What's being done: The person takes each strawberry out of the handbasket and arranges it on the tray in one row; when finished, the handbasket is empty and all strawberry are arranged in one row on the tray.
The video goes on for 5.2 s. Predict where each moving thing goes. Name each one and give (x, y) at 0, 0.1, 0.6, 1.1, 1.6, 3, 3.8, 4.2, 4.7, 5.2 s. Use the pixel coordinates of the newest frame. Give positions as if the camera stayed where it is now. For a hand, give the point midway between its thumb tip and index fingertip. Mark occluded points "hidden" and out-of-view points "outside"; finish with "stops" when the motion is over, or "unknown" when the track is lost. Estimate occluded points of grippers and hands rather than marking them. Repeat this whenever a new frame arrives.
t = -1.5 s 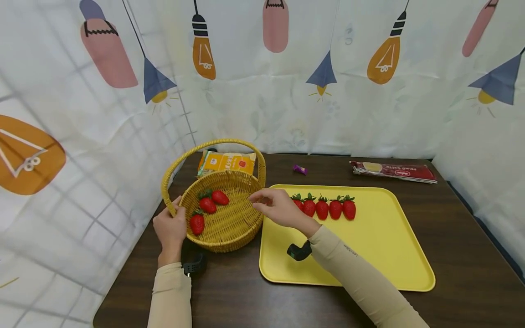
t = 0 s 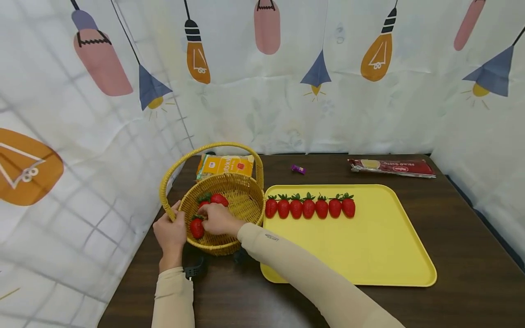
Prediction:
red strawberry: (197, 228) (197, 228) (196, 231) (200, 235) (202, 235) (257, 205) (313, 201) (333, 201) (351, 200) (364, 201)
right hand: (189, 221) (190, 221) (187, 229) (187, 239) (187, 240) (245, 206) (305, 198) (325, 198) (346, 195) (358, 197)

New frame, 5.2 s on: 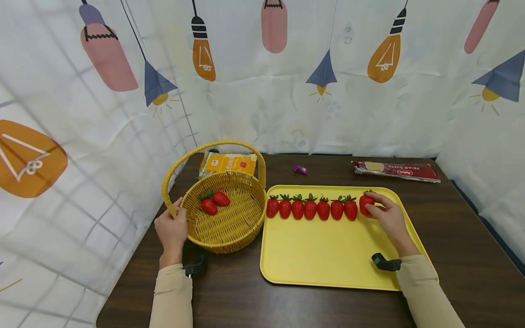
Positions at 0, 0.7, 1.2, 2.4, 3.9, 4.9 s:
right hand: (361, 200) (363, 206) (364, 207) (365, 206) (265, 195) (220, 188)

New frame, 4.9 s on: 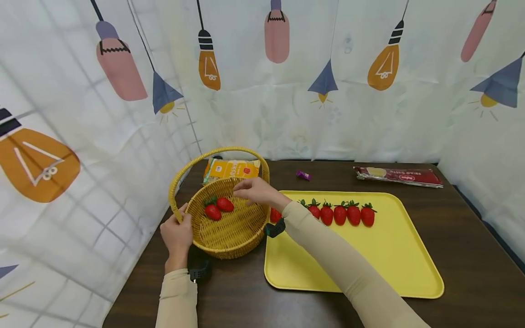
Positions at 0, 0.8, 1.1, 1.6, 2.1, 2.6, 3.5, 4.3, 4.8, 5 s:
red strawberry: (225, 205) (225, 205) (225, 205) (225, 205) (225, 206) (225, 214) (225, 213) (224, 211) (243, 213) (253, 213)
right hand: (224, 193) (209, 195) (207, 196) (210, 193) (210, 207) (212, 214) (211, 214) (210, 209) (231, 211) (241, 213)

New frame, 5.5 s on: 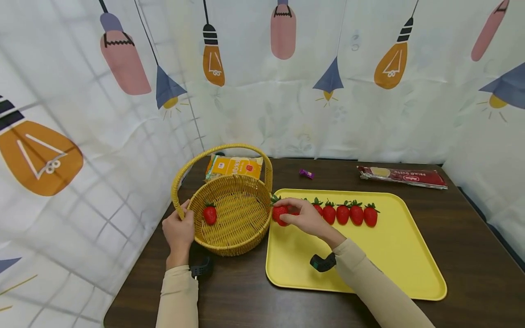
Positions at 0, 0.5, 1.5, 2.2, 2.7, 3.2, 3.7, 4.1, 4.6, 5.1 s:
red strawberry: (281, 214) (314, 212) (376, 207) (393, 213) (391, 216) (387, 216) stops
right hand: (269, 213) (304, 211) (370, 203) (390, 208) (388, 212) (385, 212) (384, 212) (391, 210) (376, 201) (324, 195)

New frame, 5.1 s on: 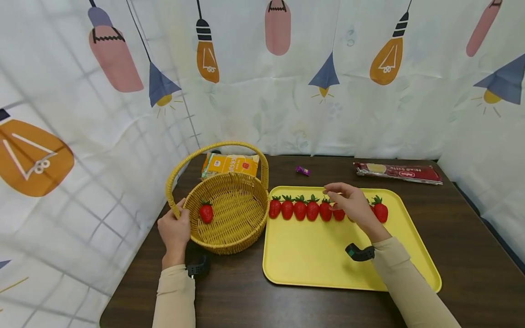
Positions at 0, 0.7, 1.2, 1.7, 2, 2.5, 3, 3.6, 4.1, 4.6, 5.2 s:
red strawberry: (206, 213) (206, 213) (206, 213) (206, 213) (206, 213) (206, 213) (206, 213) (204, 217) (202, 223) (202, 233) (204, 234)
right hand: (320, 192) (244, 196) (221, 195) (213, 190) (210, 190) (203, 194) (197, 204) (193, 214) (190, 223) (189, 235) (190, 239)

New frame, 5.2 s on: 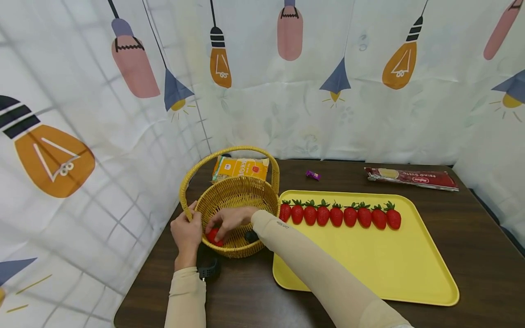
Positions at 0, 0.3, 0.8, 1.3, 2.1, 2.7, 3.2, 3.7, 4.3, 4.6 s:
red strawberry: (215, 236) (220, 229) (232, 213) (249, 213) (296, 213) (338, 214) (366, 212) (397, 210) (416, 212) (414, 216)
right hand: (201, 240) (206, 230) (218, 215) (236, 213) (284, 209) (330, 211) (361, 208) (393, 205) (412, 208) (410, 211)

